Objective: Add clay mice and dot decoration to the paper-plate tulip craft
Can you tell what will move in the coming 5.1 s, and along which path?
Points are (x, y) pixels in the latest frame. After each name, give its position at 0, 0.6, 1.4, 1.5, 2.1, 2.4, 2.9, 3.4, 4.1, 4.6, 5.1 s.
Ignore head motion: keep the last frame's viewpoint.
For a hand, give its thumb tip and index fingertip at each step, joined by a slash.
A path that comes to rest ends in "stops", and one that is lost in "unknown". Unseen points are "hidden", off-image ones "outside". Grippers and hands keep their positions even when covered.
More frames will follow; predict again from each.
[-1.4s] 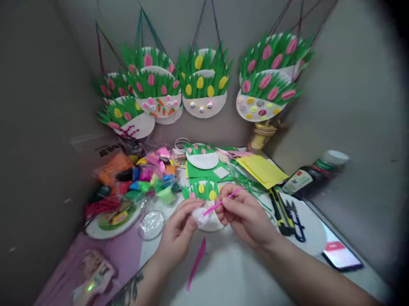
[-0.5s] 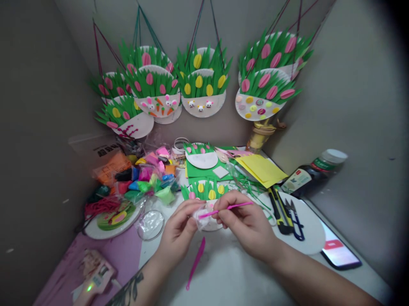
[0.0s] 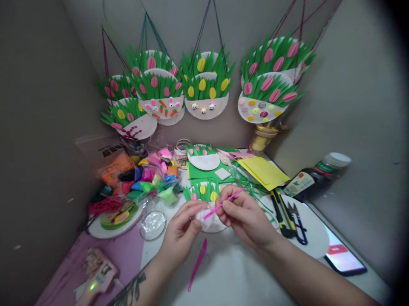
thin pink sculpting stick: (222, 205) (229, 200) (241, 198) (242, 197) (236, 205) (230, 216) (214, 229) hidden hidden hidden hidden
small bag of white clay: (204, 218) (204, 217) (172, 250) (169, 251) hidden hidden hidden hidden hidden hidden hidden
tiny white clay ball: hidden (212, 212) (221, 210) (221, 211) (210, 219) (200, 212) (157, 211) (178, 232) hidden hidden hidden
left hand: (201, 221)/(208, 207) (198, 218)/(206, 206) (164, 261)/(168, 243) (159, 264)/(163, 244) (181, 180)/(213, 170) (177, 180)/(200, 173) (131, 188)/(155, 173) (154, 204)/(178, 190) (150, 210)/(176, 195) (148, 209)/(174, 195) (152, 209)/(178, 196)
right hand: (222, 200)/(224, 203) (230, 195)/(231, 198) (242, 195)/(242, 196) (243, 195)/(242, 196) (232, 202)/(232, 207) (227, 218)/(221, 218) (211, 236)/(206, 236) (192, 260)/(180, 238) (185, 271)/(177, 240) (180, 279)/(177, 233) (179, 279)/(175, 233)

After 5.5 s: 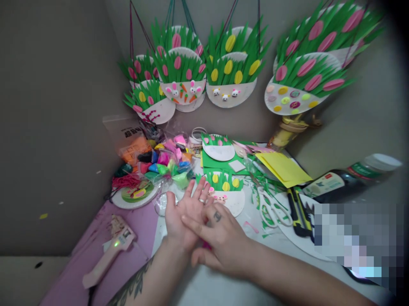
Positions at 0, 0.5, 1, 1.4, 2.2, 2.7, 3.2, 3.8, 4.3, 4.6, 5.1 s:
tiny white clay ball: hidden (190, 214) hidden hidden (190, 214) (192, 216) (194, 218) (193, 217) (192, 216) (192, 215) (208, 234)
left hand: (169, 189)/(193, 179) (168, 189)/(193, 177) (166, 189)/(191, 177) (167, 189)/(192, 179) (166, 189)/(191, 177) (167, 189)/(191, 180) (169, 190)/(192, 181) (168, 190)/(191, 181) (168, 190)/(191, 180) (168, 191)/(192, 180) (172, 204)/(197, 188)
right hand: (188, 260)/(184, 216) (202, 242)/(196, 218) (193, 247)/(190, 215) (191, 255)/(189, 216) (197, 245)/(192, 217) (195, 248)/(190, 217) (201, 243)/(194, 213) (196, 245)/(190, 218) (194, 249)/(188, 217) (203, 225)/(196, 221) (213, 237)/(207, 235)

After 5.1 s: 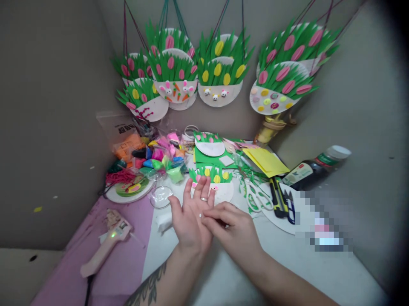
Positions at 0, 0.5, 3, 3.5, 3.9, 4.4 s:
tiny white clay ball: (201, 215) (210, 218) (256, 190) (267, 183) (264, 185) (261, 188)
pink hot glue gun: (119, 230) (119, 230) (192, 240) (236, 237) (233, 232) (190, 229)
left hand: (169, 192)/(191, 178) (177, 196)/(196, 181) (184, 239)/(185, 213) (231, 239)/(229, 226) (229, 231)/(224, 223) (188, 226)/(188, 212)
right hand: (206, 218)/(201, 216) (213, 220)/(209, 218) (256, 191)/(254, 194) (267, 182)/(265, 185) (264, 184)/(263, 187) (261, 185)/(261, 189)

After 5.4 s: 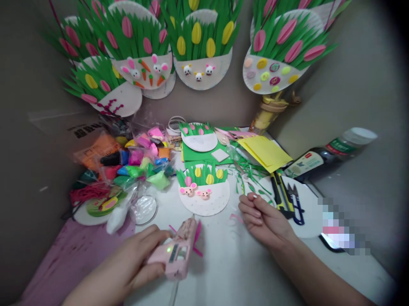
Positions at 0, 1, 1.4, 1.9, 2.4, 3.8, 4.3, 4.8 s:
tiny white clay ball: (254, 196) (248, 200) (249, 200) (249, 201) (249, 201) (206, 211) hidden hidden
pink hot glue gun: (176, 252) (176, 244) (176, 245) (176, 244) (176, 244) (67, 273) stops
left hand: (161, 262)/(170, 238) (168, 253)/(172, 233) stops
right hand: (254, 197)/(253, 199) (247, 200)/(246, 202) (247, 200)/(246, 203) (247, 201)/(247, 203) (247, 202)/(247, 203) (206, 211)/(207, 212) (193, 210)/(190, 211) (192, 211)/(190, 211)

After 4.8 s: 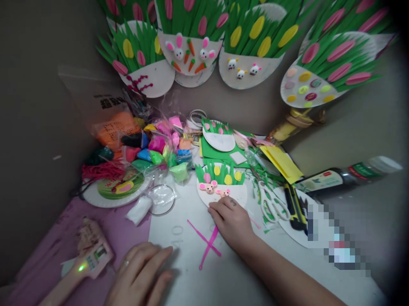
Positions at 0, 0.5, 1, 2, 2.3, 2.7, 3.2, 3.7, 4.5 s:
right hand: (212, 207)/(209, 207) (212, 206)/(210, 210) (212, 206)/(210, 211) (215, 210)/(208, 209) (219, 209)/(213, 207) (216, 210)/(209, 208) (217, 210)/(209, 207) (265, 186)/(261, 189) (264, 193)/(257, 195)

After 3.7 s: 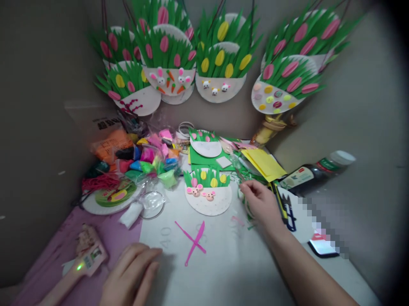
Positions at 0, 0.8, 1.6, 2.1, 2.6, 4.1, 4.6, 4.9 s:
paper-plate tulip craft with pink mice: (208, 192) (208, 192) (208, 190) (234, 167) (229, 141) (227, 153) (229, 150) (234, 163)
right hand: (241, 186)/(240, 189) (243, 192)/(238, 195) (235, 191)/(236, 186) (267, 176)/(270, 172) (271, 149)/(272, 144) (259, 155)/(259, 159) (256, 157)/(257, 159) (258, 169)/(261, 173)

